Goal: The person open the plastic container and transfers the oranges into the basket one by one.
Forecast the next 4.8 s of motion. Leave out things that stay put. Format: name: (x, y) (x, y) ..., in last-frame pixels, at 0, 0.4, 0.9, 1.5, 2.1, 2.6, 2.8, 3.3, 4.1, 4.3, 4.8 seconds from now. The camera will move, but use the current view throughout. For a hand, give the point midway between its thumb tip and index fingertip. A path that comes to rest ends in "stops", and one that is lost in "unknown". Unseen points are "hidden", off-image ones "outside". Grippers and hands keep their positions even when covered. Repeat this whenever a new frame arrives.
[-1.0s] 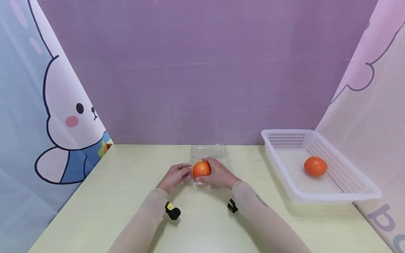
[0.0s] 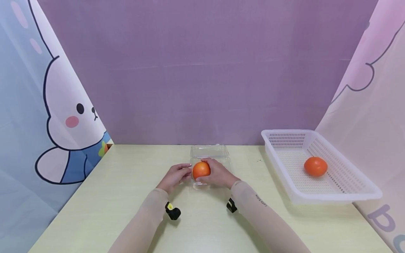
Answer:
orange: (202, 170) (202, 170) (202, 169) (202, 169) (203, 167) (205, 166) (206, 165) (207, 164) (212, 163) (213, 162) (219, 161)
right hand: (197, 170) (197, 170) (197, 170) (197, 168) (198, 167) (200, 166) (201, 165) (204, 164) (207, 162) (209, 162) (214, 160)

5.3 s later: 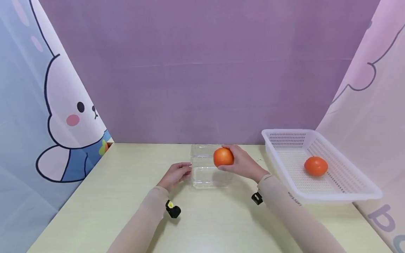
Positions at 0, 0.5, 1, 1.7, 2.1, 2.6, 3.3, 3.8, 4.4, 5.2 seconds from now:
orange: (223, 158) (229, 157) (234, 157) (245, 150) (250, 147) (260, 142) (271, 138) (279, 138) (286, 139) (291, 143)
right hand: (219, 157) (225, 157) (229, 157) (240, 151) (246, 147) (255, 142) (267, 138) (276, 136) (284, 137) (288, 140)

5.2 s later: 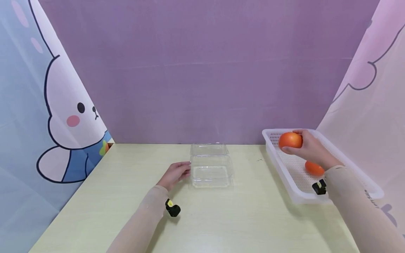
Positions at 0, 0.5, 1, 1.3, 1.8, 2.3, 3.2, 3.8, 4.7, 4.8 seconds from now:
orange: (290, 143) (293, 144) (294, 145) (293, 145) (295, 150) (294, 152) (295, 157) (294, 162) stops
right hand: (287, 140) (290, 142) (291, 143) (290, 144) (293, 148) (293, 150) (292, 156) (290, 160) stops

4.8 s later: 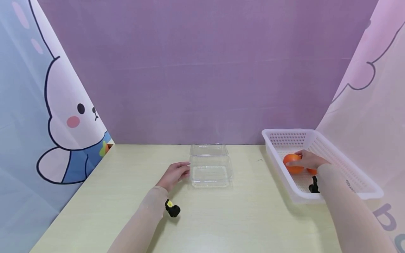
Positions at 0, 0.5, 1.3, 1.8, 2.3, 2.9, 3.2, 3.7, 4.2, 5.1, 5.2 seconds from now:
right hand: (290, 162) (291, 159) (290, 157) (289, 152) (288, 147) (285, 144) (283, 142) (278, 141) (272, 140) (261, 140) (259, 140)

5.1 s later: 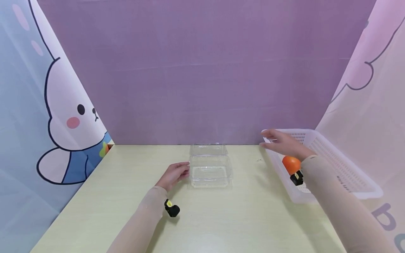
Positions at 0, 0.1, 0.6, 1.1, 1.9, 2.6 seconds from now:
right hand: (260, 140) (259, 140) (252, 142) (247, 145) (244, 150) (241, 157)

